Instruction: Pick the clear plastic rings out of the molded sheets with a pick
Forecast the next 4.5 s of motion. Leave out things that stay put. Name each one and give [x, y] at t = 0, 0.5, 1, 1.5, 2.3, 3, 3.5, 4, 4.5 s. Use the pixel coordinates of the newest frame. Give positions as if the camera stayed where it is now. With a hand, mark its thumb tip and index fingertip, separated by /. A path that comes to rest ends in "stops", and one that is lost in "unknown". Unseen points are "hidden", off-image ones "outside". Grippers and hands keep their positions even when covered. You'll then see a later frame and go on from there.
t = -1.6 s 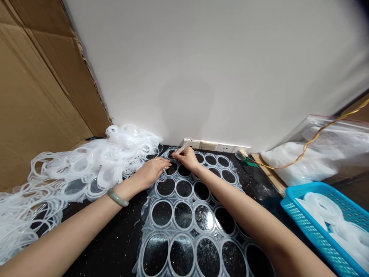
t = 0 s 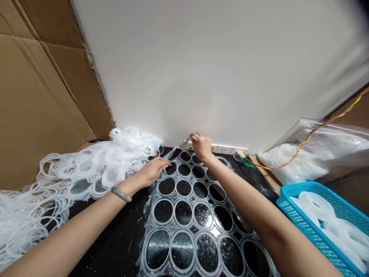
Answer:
slim metal pick: [187, 141] [239, 138] [229, 236] [226, 237] [226, 240] [205, 247] outside [211, 248] [254, 255]
clear plastic ring: [169, 163] [165, 170] outside outside outside outside outside outside outside
left hand: [164, 166]/[172, 165] [169, 164]/[174, 164] [191, 258]/[199, 226] [179, 273]/[183, 269] outside outside outside outside [180, 265]/[191, 252]
right hand: [192, 138]/[189, 137] [224, 140]/[221, 144] outside/[204, 265] [204, 259]/[204, 252] [205, 263]/[201, 249] [186, 270]/[188, 272] [191, 276]/[183, 273] [195, 255]/[191, 256] [233, 265]/[229, 262]

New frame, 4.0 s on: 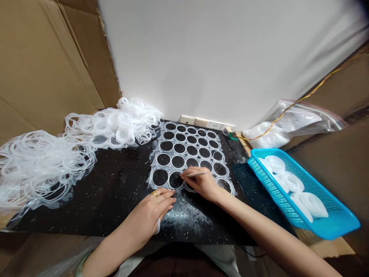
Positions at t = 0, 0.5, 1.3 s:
slim metal pick: [194, 174] [220, 177] [191, 158]
clear plastic ring: [156, 225] [162, 197] [162, 195]
left hand: [171, 205]/[179, 202] [173, 182]/[180, 178] [173, 179]/[180, 177]
right hand: [183, 176]/[180, 179] [206, 182]/[204, 183] [178, 164]/[179, 167]

